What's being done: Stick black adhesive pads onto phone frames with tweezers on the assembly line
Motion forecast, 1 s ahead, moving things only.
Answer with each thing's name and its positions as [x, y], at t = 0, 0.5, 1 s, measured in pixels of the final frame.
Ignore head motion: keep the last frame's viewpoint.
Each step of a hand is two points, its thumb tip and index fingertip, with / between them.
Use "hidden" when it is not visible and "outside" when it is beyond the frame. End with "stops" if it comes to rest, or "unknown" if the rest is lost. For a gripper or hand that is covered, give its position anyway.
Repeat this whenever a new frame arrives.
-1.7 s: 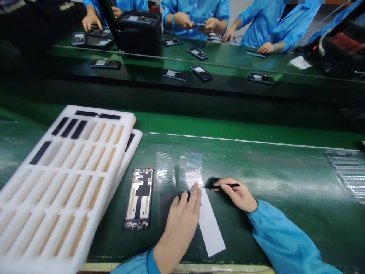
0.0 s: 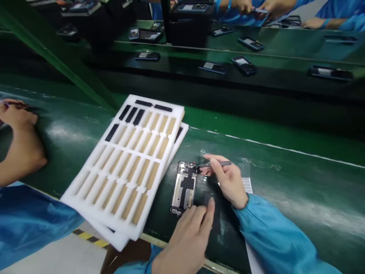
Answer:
black tweezers: [216, 164] [201, 165] [201, 172]
stack of small black plastic parts: [204, 205] [169, 215] [174, 217]
left hand: [202, 229]/[215, 203] [168, 223]/[182, 207] [169, 223]/[188, 210]
right hand: [216, 159]/[208, 158] [198, 162]/[193, 159] [197, 170]/[192, 169]

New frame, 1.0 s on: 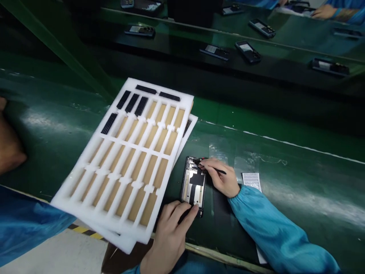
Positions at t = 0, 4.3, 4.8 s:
black and silver phone frame: [194, 185] [269, 165] [310, 187]
right hand: [210, 166]/[203, 165] outside outside

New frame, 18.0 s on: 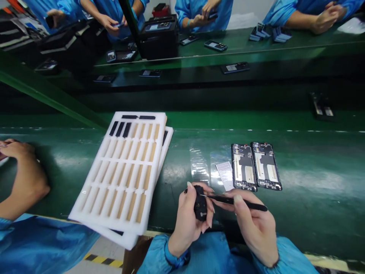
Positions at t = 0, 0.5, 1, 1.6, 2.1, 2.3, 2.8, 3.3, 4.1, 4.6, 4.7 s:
black tweezers: [237, 202] [242, 210] [278, 190] [251, 157] [236, 141] [235, 141] [245, 141] [260, 167] [285, 189] [248, 174] [246, 175]
stack of small black plastic parts: [200, 203] [202, 206] [199, 191] [208, 171] [214, 159] [212, 157] [205, 154] [218, 170] [224, 184] [207, 191] [207, 191]
left hand: [187, 183]/[209, 191] [197, 188]/[213, 195] [204, 190]/[205, 181] [195, 191]/[206, 175] [202, 160]/[213, 146] [202, 160]/[213, 146] [214, 152]/[210, 149] [228, 173]/[231, 172] [228, 184]/[232, 177] [208, 205]/[224, 186] [208, 206]/[225, 186]
right hand: [235, 198]/[223, 198] [236, 207]/[225, 201] [276, 187]/[266, 187] [247, 154]/[241, 158] [234, 136]/[228, 142] [233, 138]/[227, 142] [244, 137]/[234, 141] [255, 163]/[244, 168] [280, 181]/[266, 173] [248, 174]/[240, 177] [246, 175]/[239, 177]

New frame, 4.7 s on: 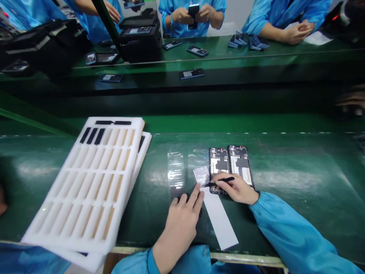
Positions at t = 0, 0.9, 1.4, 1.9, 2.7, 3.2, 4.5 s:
black tweezers: [220, 181] [218, 179] [213, 177] [235, 144] [231, 148] hidden hidden
stack of small black plastic parts: [184, 199] hidden hidden [187, 198] [200, 196] [210, 196] [217, 194]
left hand: [184, 215]/[202, 192] [186, 216]/[200, 191] [185, 215]/[200, 192] [192, 197]/[190, 191] [206, 201]/[206, 191] [199, 198]/[215, 186] [207, 196]/[225, 187]
right hand: [218, 181]/[213, 183] [214, 182]/[210, 185] [210, 178]/[204, 182] [233, 139]/[227, 144] [228, 147]/[222, 148] [226, 156]/[218, 153] [240, 212]/[230, 186]

